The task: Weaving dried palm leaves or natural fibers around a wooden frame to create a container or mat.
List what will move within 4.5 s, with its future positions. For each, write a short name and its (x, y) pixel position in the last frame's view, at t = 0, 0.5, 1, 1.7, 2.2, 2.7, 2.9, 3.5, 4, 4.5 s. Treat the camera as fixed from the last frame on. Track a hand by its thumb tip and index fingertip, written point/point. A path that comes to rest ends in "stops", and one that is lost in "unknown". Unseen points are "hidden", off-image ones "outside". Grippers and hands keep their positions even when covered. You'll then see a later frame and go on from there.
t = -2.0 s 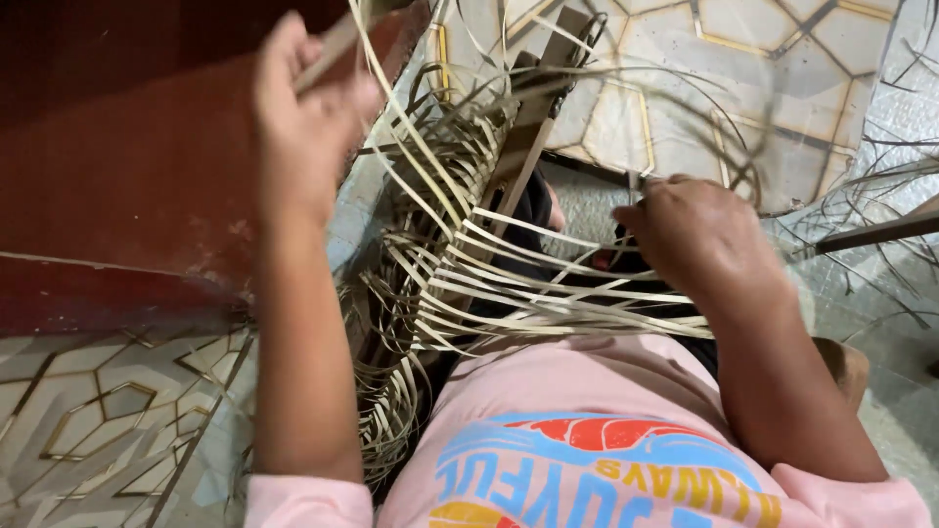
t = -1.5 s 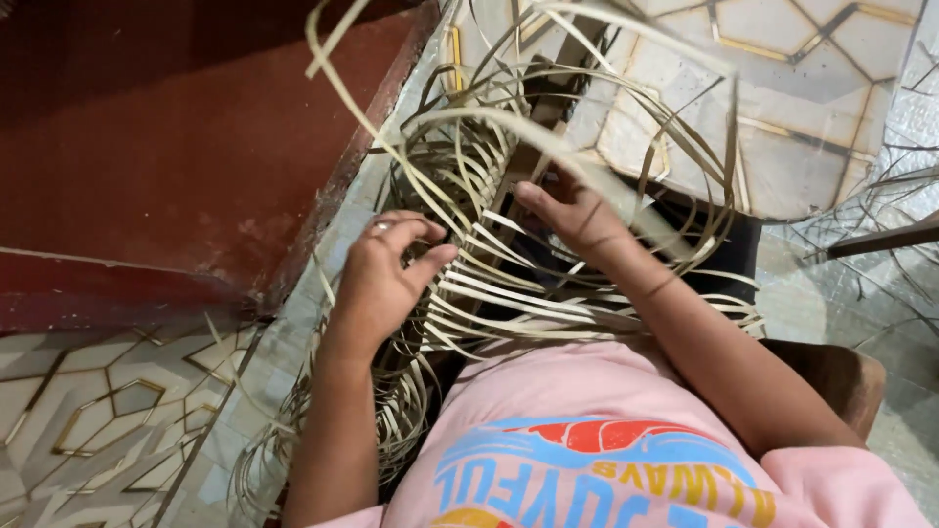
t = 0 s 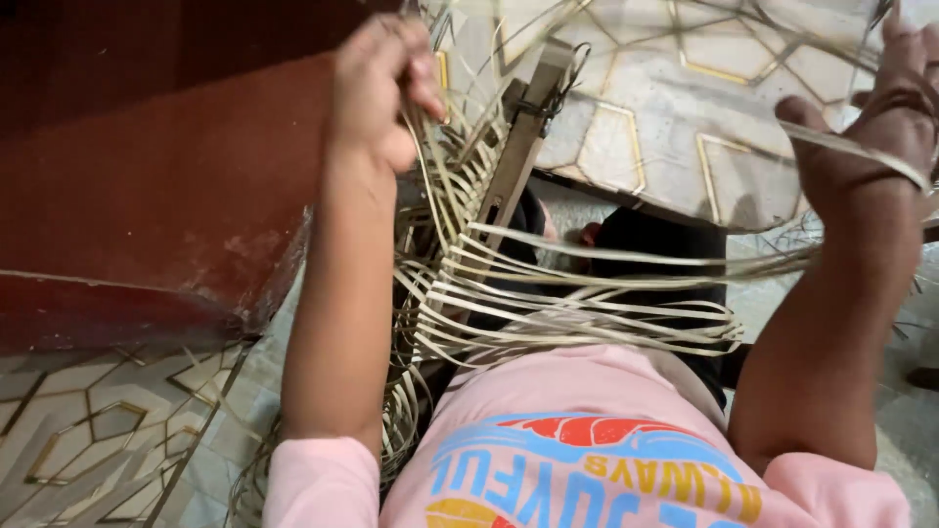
woven bunch of dried palm leaf strips: (455, 252) (450, 260) (440, 269) (438, 275) (436, 284) (424, 286) (430, 288) (438, 290) (438, 264) (441, 270)
left hand: (419, 38)/(416, 51) (421, 16)/outside (425, 268)/(433, 255) (428, 281)/(431, 259) (448, 311)/(422, 309) (417, 315)/(411, 327) (419, 317)/(414, 333) (398, 351)/(397, 378) (431, 243)/(429, 231) (399, 253)/(416, 251)
right hand: (783, 112)/(872, 36) (598, 204)/(591, 194) (460, 235)/(450, 218) (455, 244)/(437, 234) (458, 258)/(436, 237) (436, 263)/(441, 255) (441, 268)/(445, 261) (445, 271)/(451, 261) (471, 212)/(445, 187) (446, 231)/(454, 229)

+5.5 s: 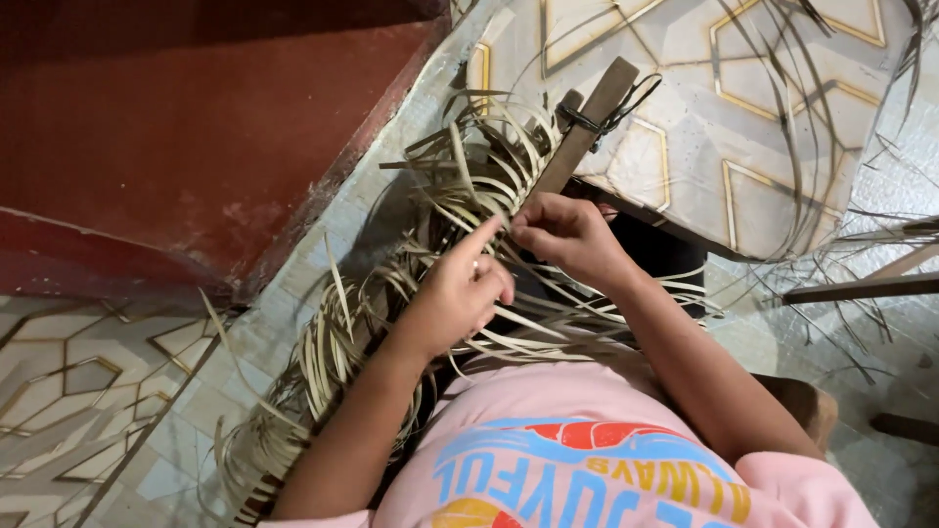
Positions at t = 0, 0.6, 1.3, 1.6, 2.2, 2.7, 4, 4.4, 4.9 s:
single dried palm leaf strip: hidden hidden (398, 20) (325, 26) (270, 219) (417, 101) (459, 132) (597, 124) (624, 128)
left hand: (499, 279)/(503, 220) (409, 256)/(408, 208) (485, 121)/(460, 135) (480, 60)/(480, 70) (487, 271)/(481, 261) (473, 276)/(475, 274) (478, 269)/(475, 261) (470, 263)/(474, 265) (444, 252)/(460, 246)
right hand: (514, 237)/(512, 231) (498, 255)/(505, 248) (501, 261)/(500, 249) (502, 260)/(500, 253) (501, 253)/(498, 247) (513, 219)/(506, 211) (483, 247)/(482, 237) (486, 247)/(488, 240) (499, 267)/(498, 262)

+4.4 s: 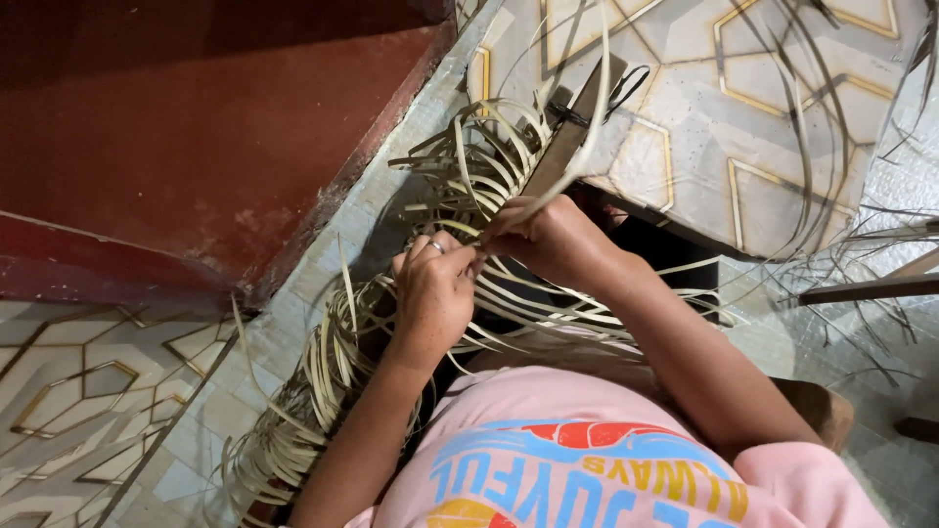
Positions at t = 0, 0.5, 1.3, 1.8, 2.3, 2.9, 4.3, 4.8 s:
woven bunch of dried palm leaf strips: (478, 258) (471, 261) (484, 263) (481, 260) (488, 251) (494, 253) (506, 237) (506, 238)
single dried palm leaf strip: (594, 125) (620, 129) hidden hidden hidden hidden hidden hidden
left hand: (470, 266)/(475, 267) (444, 255)/(460, 249) (473, 245)/(472, 248) (475, 244)/(469, 238) (467, 254)/(472, 247) (494, 246)/(492, 243) (498, 234)/(490, 260) (504, 235)/(498, 239)
right hand: (484, 250)/(486, 242) (497, 269)/(496, 265) (497, 262)/(501, 265) (549, 243)/(563, 210) (486, 215)/(490, 207) (516, 246)/(532, 233) (539, 191)/(556, 175) (545, 230)/(560, 217)

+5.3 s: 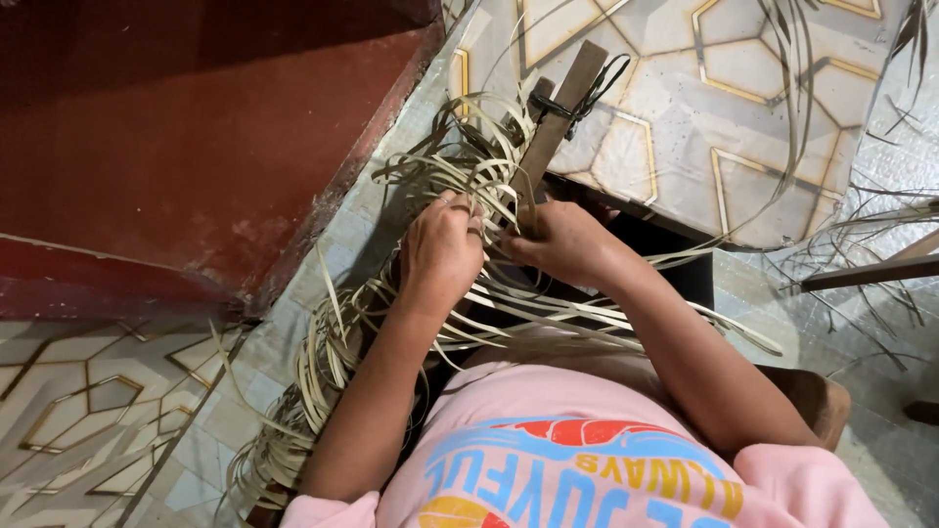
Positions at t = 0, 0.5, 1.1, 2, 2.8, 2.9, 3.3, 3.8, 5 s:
woven bunch of dried palm leaf strips: (487, 242) (488, 228) (491, 228) (493, 230) (497, 236) (497, 234) (469, 255) (471, 257) (457, 262)
left hand: (475, 222)/(477, 224) (482, 226)/(475, 228) (483, 223)/(491, 201) (487, 222)/(487, 207) (481, 211)/(493, 181) (483, 181)/(488, 169) (408, 42)/(412, 35) (450, 34)/outside (439, 262)/(445, 262)
right hand: (505, 246)/(524, 253) (505, 190)/(503, 193) (499, 214)/(503, 212) (518, 186)/(516, 182) (526, 250)/(517, 253) (535, 246)/(537, 253) (661, 193)/(707, 184) (617, 215)/(644, 214) (463, 244)/(458, 235)

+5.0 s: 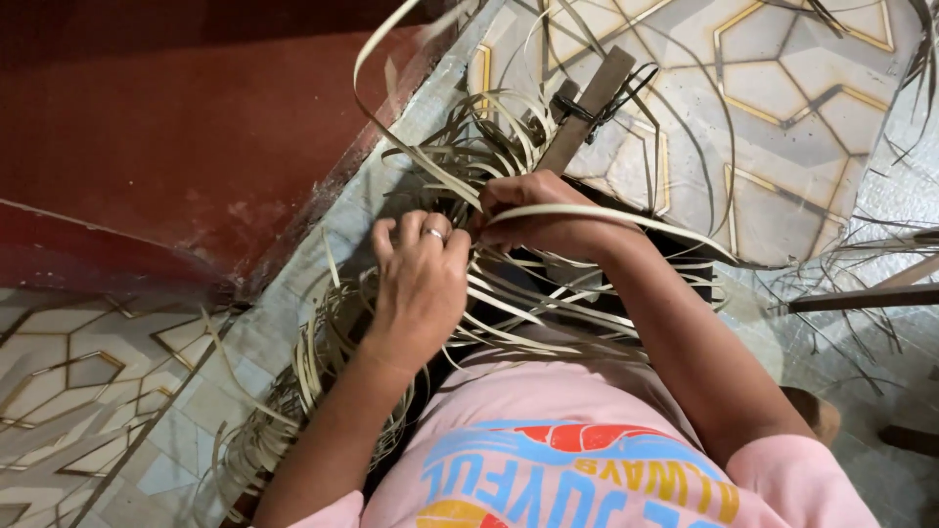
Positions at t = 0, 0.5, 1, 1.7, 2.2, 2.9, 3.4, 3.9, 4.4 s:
left hand: (454, 255)/(460, 256) (456, 280)/(450, 275) (407, 245)/(433, 238) (458, 223)/(460, 210) (470, 258)/(497, 230) (299, 396)/(238, 252) (285, 492)/(296, 453) (160, 240)/(39, 199) (475, 243)/(464, 223)
right hand: (481, 239)/(477, 229) (477, 243)/(481, 238) (504, 201)/(491, 178) (489, 208)/(483, 208) (490, 213)/(494, 205) (495, 235)/(489, 223) (487, 220)/(481, 194) (562, 173)/(582, 139) (497, 231)/(486, 203)

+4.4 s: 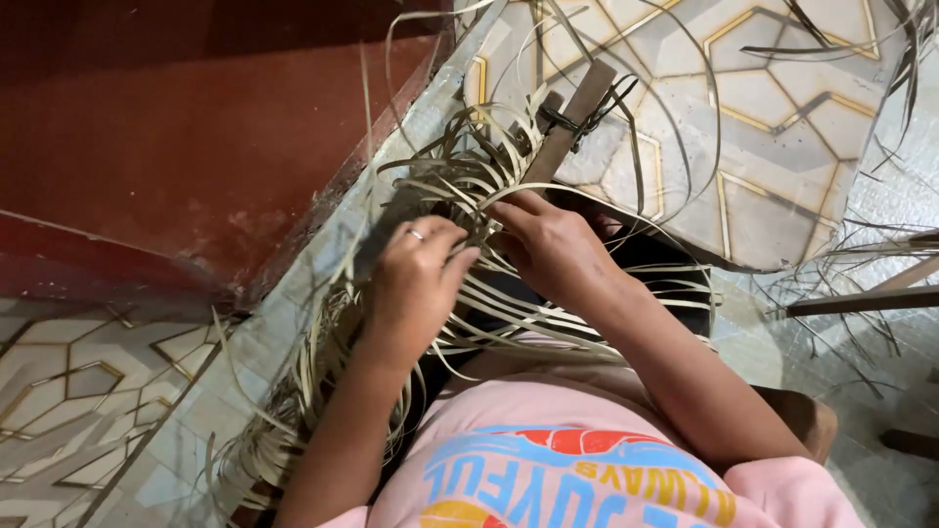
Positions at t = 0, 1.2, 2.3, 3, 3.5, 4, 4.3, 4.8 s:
woven bunch of dried palm leaf strips: (477, 246) (474, 251) (487, 253) (486, 244) (485, 245) (488, 249) (493, 248) (499, 237)
left hand: (473, 250)/(462, 231) (449, 257)/(458, 267) (480, 248)/(475, 245) (483, 239)/(475, 239) (479, 242)/(480, 235) (495, 238)/(491, 237) (489, 232)/(486, 232) (490, 226)/(489, 228)
right hand: (494, 239)/(484, 211) (471, 221)/(474, 216) (516, 274)/(516, 270) (519, 209)/(529, 200) (486, 212)/(487, 208) (530, 237)/(542, 225) (504, 252)/(504, 249) (536, 193)/(542, 169)

